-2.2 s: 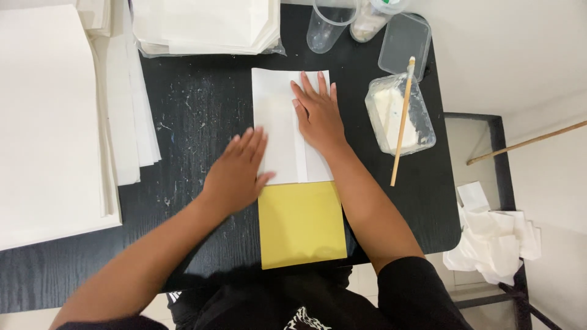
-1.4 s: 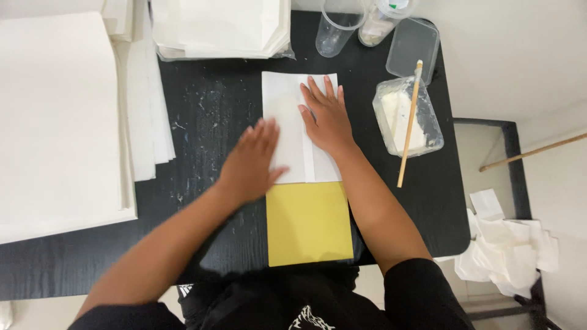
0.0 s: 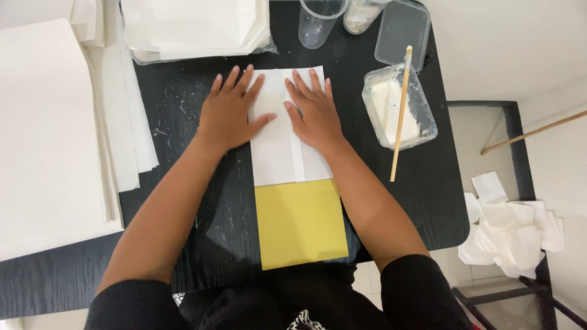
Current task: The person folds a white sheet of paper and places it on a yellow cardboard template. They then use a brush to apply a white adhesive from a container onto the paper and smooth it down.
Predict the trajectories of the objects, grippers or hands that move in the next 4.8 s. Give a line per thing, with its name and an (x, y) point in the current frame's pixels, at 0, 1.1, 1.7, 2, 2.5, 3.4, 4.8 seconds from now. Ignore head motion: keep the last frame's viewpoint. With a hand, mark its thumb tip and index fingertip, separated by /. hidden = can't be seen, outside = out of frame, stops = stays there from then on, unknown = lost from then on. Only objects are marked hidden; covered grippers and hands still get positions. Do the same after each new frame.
white folded paper sheet: (289, 127) (289, 125) (288, 125) (288, 123) (288, 122) (290, 123) (247, 95)
left hand: (273, 119)/(261, 77) (298, 127)/(270, 80) (264, 112)/(242, 71) (251, 109)/(238, 72) (288, 125)/(260, 83) (302, 109)/(298, 95) (265, 136)/(262, 113)
right hand: (286, 102)/(286, 80) (297, 91)/(294, 71) (293, 105)/(290, 77) (293, 105)/(284, 85) (290, 101)/(285, 87) (293, 104)/(282, 98) (285, 101)/(282, 74)

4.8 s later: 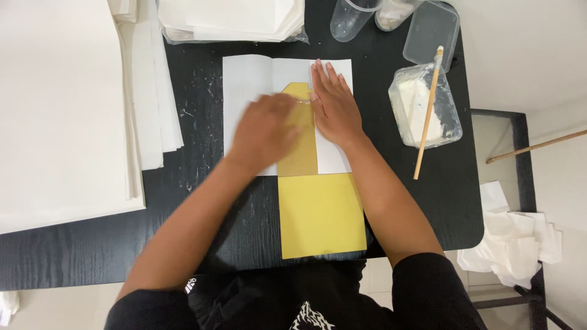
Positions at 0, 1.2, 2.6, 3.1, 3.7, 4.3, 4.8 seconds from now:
white folded paper sheet: (275, 84) (268, 96) stops
wooden-handled brush: (428, 113) (428, 113) (500, 87) (497, 86) (498, 88) (522, 98) (504, 101)
left hand: (292, 126)/(292, 103) (322, 154)/(315, 113) (331, 152)/(322, 113) (332, 152)/(321, 113) (331, 152)/(322, 113) (331, 152)/(321, 113) (327, 152)/(318, 116)
right hand: (314, 93)/(312, 66) (442, 92)/(454, 79) (475, 97)/(462, 95) (476, 94)/(461, 97) (479, 93)/(466, 94) (506, 91)/(498, 93) (484, 101)/(479, 99)

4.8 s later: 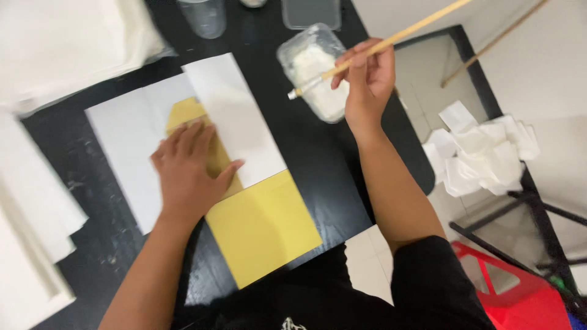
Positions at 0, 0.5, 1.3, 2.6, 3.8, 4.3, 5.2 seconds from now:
wooden-handled brush: (382, 45) (235, 55) (194, 50) (128, 134) (127, 137) (135, 119) (131, 128)
left hand: (241, 163)/(213, 130) (238, 162)/(210, 134) (125, 156)/(120, 140) (125, 155)/(116, 140) (126, 155)/(117, 141) (115, 152)/(114, 141) (116, 152)/(113, 139)
right hand: (358, 55)/(357, 53) (218, 65)/(223, 66) (172, 64)/(176, 61) (118, 190)/(124, 174) (121, 203)/(124, 188) (115, 174)/(125, 160) (119, 194)/(122, 182)

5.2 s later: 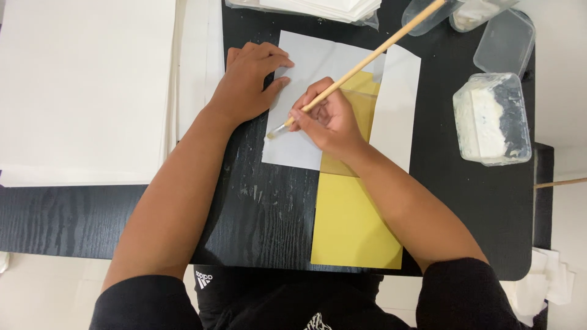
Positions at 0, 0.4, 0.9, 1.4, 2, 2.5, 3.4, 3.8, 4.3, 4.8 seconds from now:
wooden-handled brush: (358, 68) (374, 62) (370, 72) (370, 76) (363, 81) (374, 75) (371, 78) (368, 71) (375, 60) (390, 62)
left hand: (286, 81)/(292, 69) (281, 77)/(291, 66) (280, 76)/(283, 65) (280, 76)/(283, 65) (279, 75)/(283, 65) (277, 73)/(283, 65) (275, 72)/(283, 63) (275, 72)/(284, 62) (275, 72)/(284, 64) (272, 69)/(284, 63)
right hand: (292, 117)/(303, 109) (309, 94)/(322, 87) (305, 95)/(315, 88) (303, 102)/(311, 96) (298, 117)/(303, 110) (303, 111)/(309, 101) (302, 100)/(307, 94) (300, 101)/(306, 93) (307, 79)/(319, 79) (316, 77)/(326, 75)

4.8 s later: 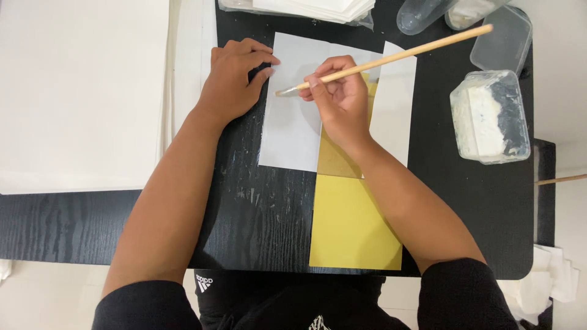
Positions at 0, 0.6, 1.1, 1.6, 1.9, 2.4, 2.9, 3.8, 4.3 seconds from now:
wooden-handled brush: (383, 60) (363, 15) (312, 28) (317, 25) (323, 24) (327, 18) (328, 19) (351, 16) (373, 12)
left hand: (266, 70)/(278, 64) (357, 178)/(351, 123) (356, 180)/(350, 128) stops
right hand: (310, 77)/(319, 75) (356, 5)/(366, 2) (283, 59)/(279, 38) (286, 57)/(285, 37) (289, 55)/(289, 36) (292, 47)/(293, 32) (291, 49)/(294, 38) (303, 43)/(312, 35) (302, 47)/(309, 38)

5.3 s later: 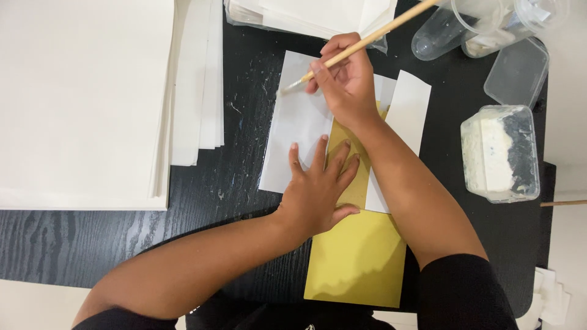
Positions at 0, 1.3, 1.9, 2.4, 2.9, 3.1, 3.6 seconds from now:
wooden-handled brush: (361, 43) (366, 48) (351, 40) (393, 44) (396, 55) (383, 43) (360, 43)
right hand: (312, 64)/(323, 56) (313, 71)/(319, 60) (312, 54)/(324, 55) (317, 60)/(325, 55) (320, 60)/(327, 57) (316, 65)/(322, 59) (304, 68)/(314, 68)

